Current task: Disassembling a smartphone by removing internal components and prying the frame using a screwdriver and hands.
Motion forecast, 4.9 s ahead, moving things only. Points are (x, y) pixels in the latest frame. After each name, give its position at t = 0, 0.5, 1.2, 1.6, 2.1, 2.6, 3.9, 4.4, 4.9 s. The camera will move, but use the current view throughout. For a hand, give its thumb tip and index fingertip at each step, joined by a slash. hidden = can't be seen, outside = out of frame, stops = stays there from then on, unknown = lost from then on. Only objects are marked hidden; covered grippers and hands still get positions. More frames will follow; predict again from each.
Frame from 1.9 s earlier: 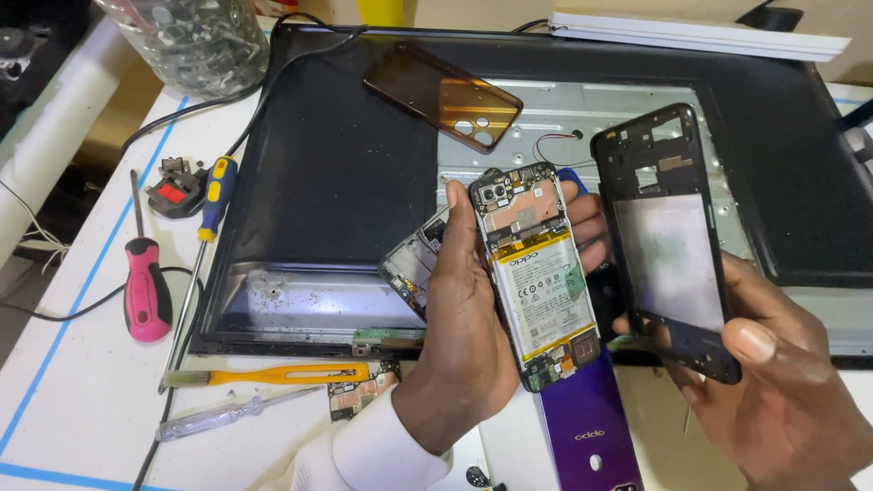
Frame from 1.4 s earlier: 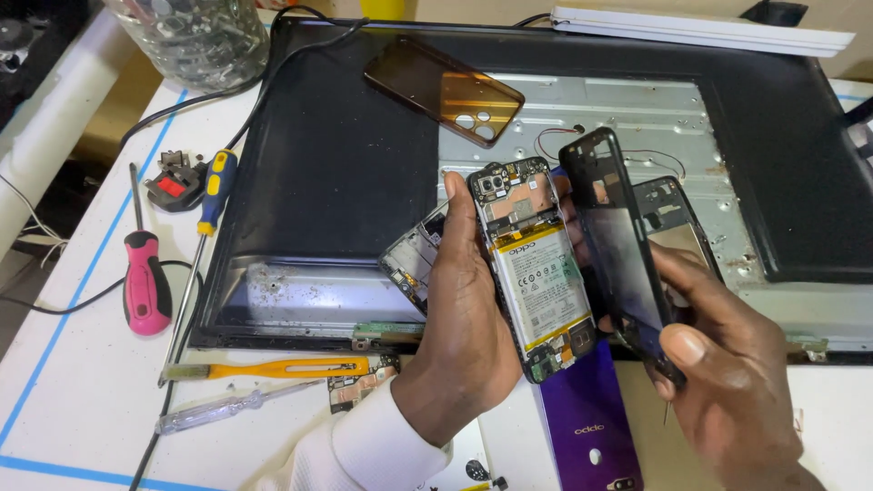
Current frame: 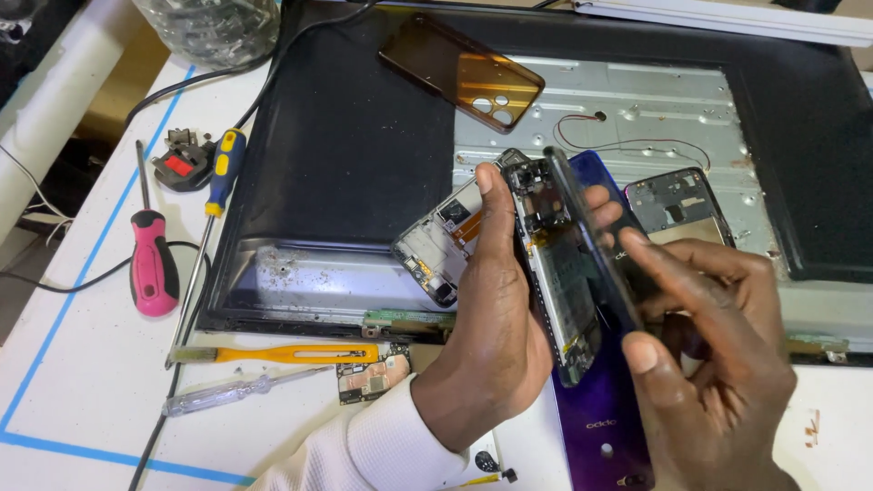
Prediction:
opened smartphone body with battery: (557, 270) (570, 291) (615, 319) stops
black phone midframe with metal shield: (600, 252) (637, 216) (645, 253) stops
purple and white precision screwdriver: hidden hidden hidden hidden outside (780, 317) (773, 320) (765, 318) (764, 324)
left hand: (477, 176)/(600, 194) (513, 187)/(590, 203) (609, 228)/(605, 235) (617, 232)/(601, 233) (584, 217)/(597, 225) (587, 214)/(599, 230) (597, 220)/(605, 230) (598, 220)/(599, 248) (586, 214)/(592, 260)
right hand: (641, 338)/(646, 243) (664, 259)/(709, 207) (635, 316)/(640, 305) (628, 313)/(638, 308) outside/(818, 244) (706, 326)/(712, 298) (685, 317)/(711, 301) (679, 314)/(704, 300) (676, 320)/(708, 307)

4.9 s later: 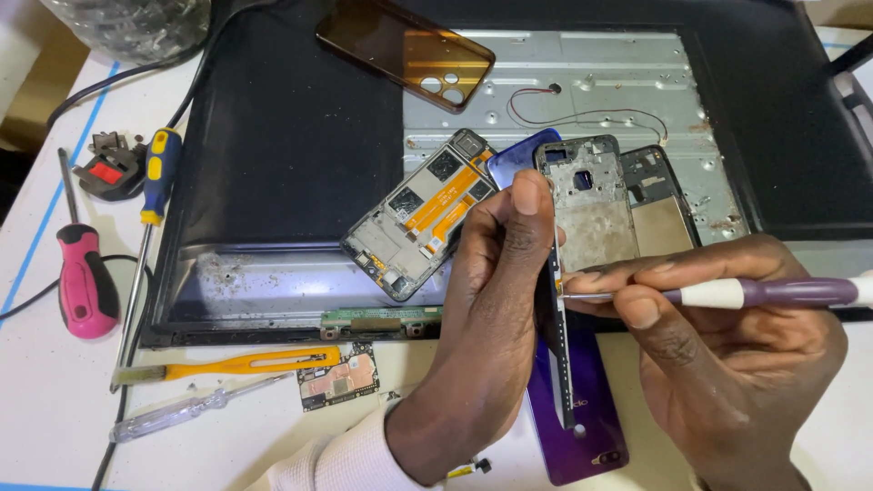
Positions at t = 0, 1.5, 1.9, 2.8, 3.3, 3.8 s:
opened smartphone body with battery: (558, 297) (489, 261) (505, 268) (481, 234) (476, 221) (486, 237)
black phone midframe with metal shield: (591, 225) (539, 248) (529, 260) (482, 233) (477, 222) (489, 238)
purple and white precision screwdriver: (712, 293) (621, 304) (596, 314) (598, 360) (596, 357) (624, 280)
left hand: (522, 191)/(538, 239) (413, 156)/(568, 172) (444, 164)/(574, 186) (399, 123)/(498, 111) (463, 133)/(502, 98) (530, 167)/(524, 155)
right hand: (626, 295)/(657, 280) (540, 321)/(564, 208) (523, 322)/(544, 211) (577, 303)/(570, 256) (587, 293)/(584, 298) (590, 314)/(597, 334)

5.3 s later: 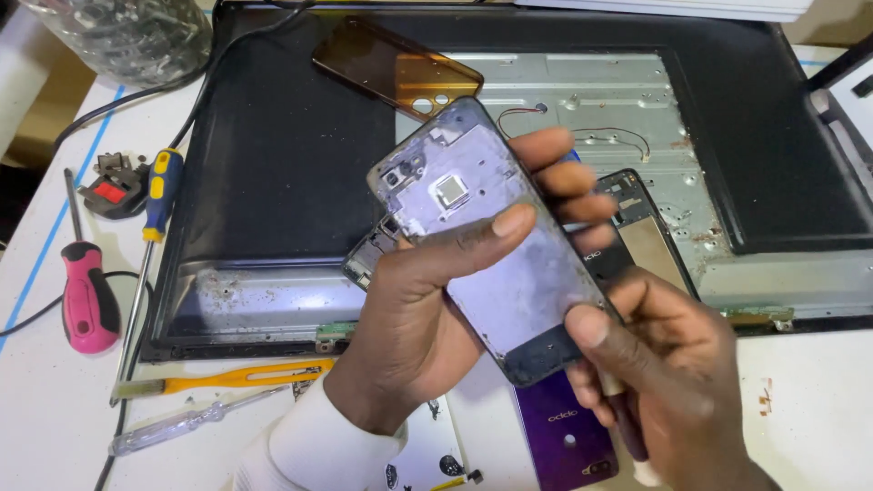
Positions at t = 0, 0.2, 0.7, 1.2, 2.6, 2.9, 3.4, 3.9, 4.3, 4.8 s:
opened smartphone body with battery: (494, 245) (462, 243) (501, 181) (477, 196) (648, 271) (663, 281) (592, 274) (564, 278) (545, 264) (536, 268)
black phone midframe with metal shield: (494, 245) (464, 243) (554, 173) hidden (653, 247) (669, 266) hidden hidden hidden hidden
purple and white precision screwdriver: (617, 393) (622, 435) (648, 327) (644, 409) (744, 401) (752, 417) (727, 366) (712, 392) (699, 382) (685, 371)
left hand: (522, 227)/(561, 142) (489, 198)/(497, 170) (550, 234)/(482, 161) (553, 223)/(468, 144) (610, 255)/(633, 232) (624, 267)/(644, 248) (523, 197)/(550, 192) (592, 269)/(529, 226) (585, 260)/(518, 220) (548, 218)/(495, 198)
right hand: (578, 319)/(607, 342) (569, 305)/(587, 278) (578, 288)/(594, 275) (575, 301)/(572, 282) (715, 272)/(712, 261) (730, 280)/(722, 266) (603, 299)/(659, 256) (597, 314)/(634, 284) (586, 303)/(614, 286) (584, 305)/(613, 275)

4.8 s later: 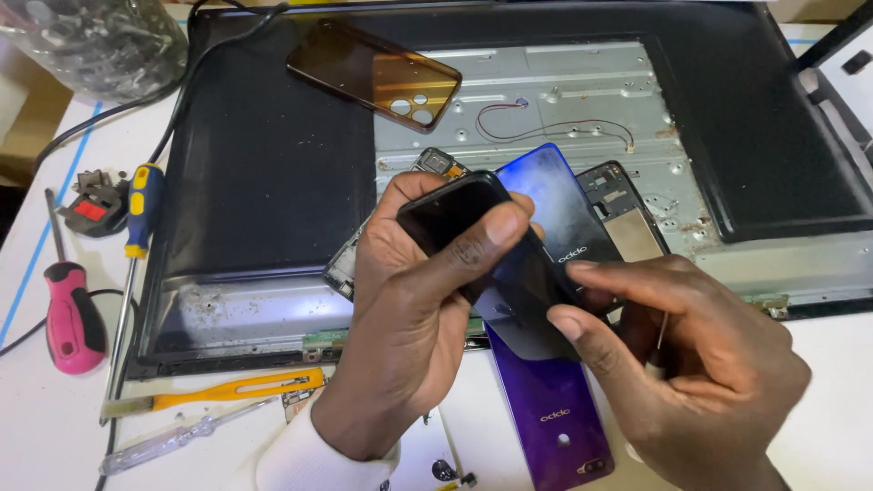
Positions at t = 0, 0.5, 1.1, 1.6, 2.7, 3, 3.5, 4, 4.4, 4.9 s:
opened smartphone body with battery: (502, 270) (568, 211) (545, 218) (528, 223) (457, 240) (457, 221) (420, 225) (188, 181) outside outside
black phone midframe with metal shield: hidden hidden hidden hidden (457, 240) (457, 221) (420, 225) (188, 181) outside outside
purple and white precision screwdriver: (655, 368) (683, 383) (675, 408) hidden hidden hidden (633, 281) (594, 318) (434, 453) (257, 458)
yellow-handled brush: (216, 391) (216, 391) (216, 391) (216, 391) (216, 391) (216, 391) (216, 391) (216, 391) (216, 391) (277, 391)
clear-handled tester screwdriver: (180, 436) (180, 436) (180, 436) (180, 436) (180, 436) (180, 436) (180, 436) (180, 436) (180, 436) (227, 430)
left hand: (507, 220)/(459, 201) (560, 259)/(557, 258) (538, 238)/(523, 264) (529, 219)/(522, 216) (525, 237)/(532, 206) (498, 226)/(515, 200) (456, 216)/(491, 180) (176, 119)/(204, 43) outside outside
right hand: (554, 305)/(582, 273) (631, 239)/(630, 248) (626, 244)/(607, 238) (559, 321)/(577, 204) (616, 306)/(577, 291) (550, 274)/(559, 301) (633, 280)/(615, 266) (600, 308)/(581, 263) (406, 429)/(373, 405) (280, 423)/(268, 422)

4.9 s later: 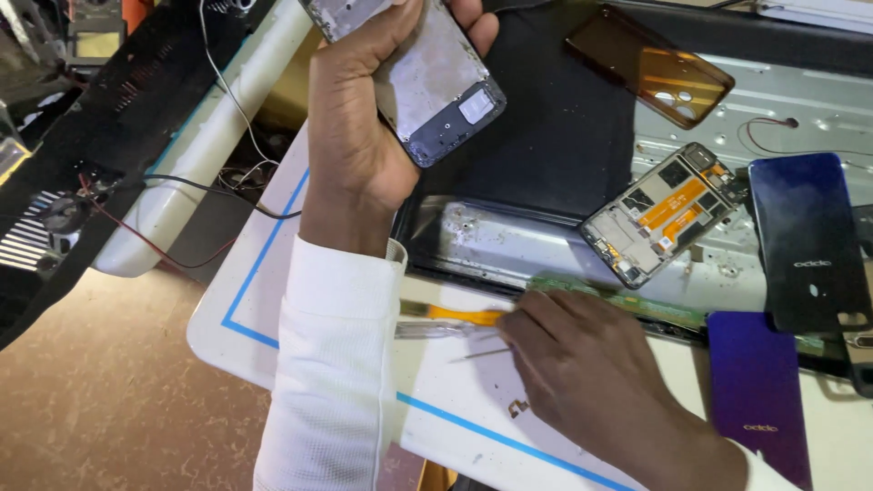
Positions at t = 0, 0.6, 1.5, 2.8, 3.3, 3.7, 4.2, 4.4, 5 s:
opened smartphone body with battery: (416, 61) (426, 64) (524, 104) (809, 203) (782, 206) (776, 201) (766, 221) (771, 224) (787, 254)
black phone midframe with metal shield: (416, 61) (426, 64) (524, 104) (809, 203) (782, 206) (776, 200) (780, 213) (792, 218) (800, 230)
purple and white precision screwdriver: (498, 353) (530, 337) (579, 415) (850, 396) outside stops
yellow-handled brush: (467, 315) (492, 314) (531, 294) stops
clear-handled tester screwdriver: (434, 330) (493, 333) (554, 356) stops
left hand: outside (429, 5)/outside (578, 71)/(585, 61) (756, 72)/outside (721, 92)/outside (714, 91)/outside (713, 105)/(855, 173) (717, 111)/(861, 182) (767, 120)/outside
right hand: (513, 334)/(505, 329) (532, 342)/(516, 321) (590, 438)/(576, 406) (849, 416)/(866, 396) (805, 307)/(841, 247) (845, 294)/(848, 255) outside outside outside

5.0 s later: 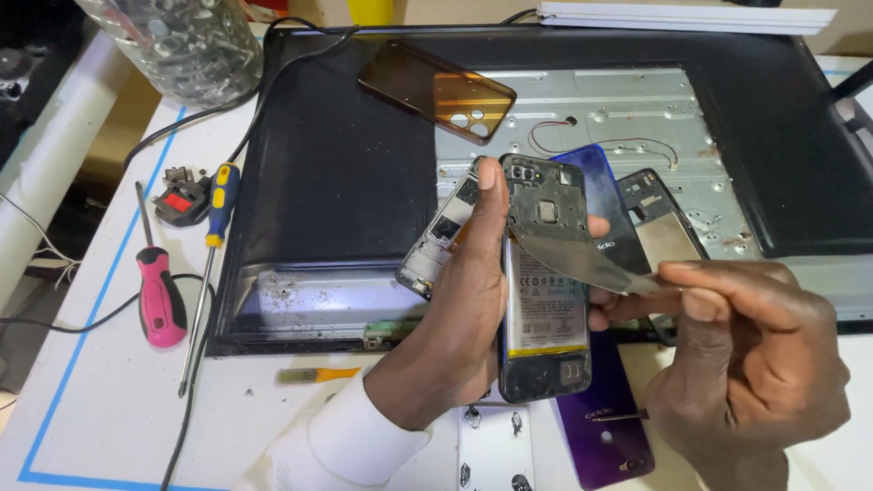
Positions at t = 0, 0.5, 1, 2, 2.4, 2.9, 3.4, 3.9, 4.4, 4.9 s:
opened smartphone body with battery: (546, 280) (494, 252) (499, 247) (484, 227) (566, 260) (597, 309) (610, 314) (599, 312) (595, 306) (526, 247)
black phone midframe with metal shield: (554, 252) (504, 242) (506, 223) (487, 223) (566, 260) (597, 309) (610, 314) (599, 312) (595, 306) (526, 247)
purple and white precision screwdriver: (632, 416) (632, 416) (632, 416) (632, 416) (658, 406) outside outside outside outside (775, 285)
left hand: (485, 163)/(614, 225) (400, 150)/(526, 180) (412, 152)/(485, 175) (495, 248)/(521, 175) (528, 304)/(637, 209) (521, 336)/(593, 259) (560, 341)/(572, 342) (557, 336)/(565, 349) (579, 266)/(666, 295) (432, 166)/(615, 195)
right hand: (702, 282)/(682, 266) (594, 309)/(594, 267) (575, 343)/(585, 292) (687, 250)/(676, 248) (663, 425)/(655, 389) outside outside/(832, 222) outside/(827, 258) (832, 291)/(810, 270) (739, 288)/(726, 275)

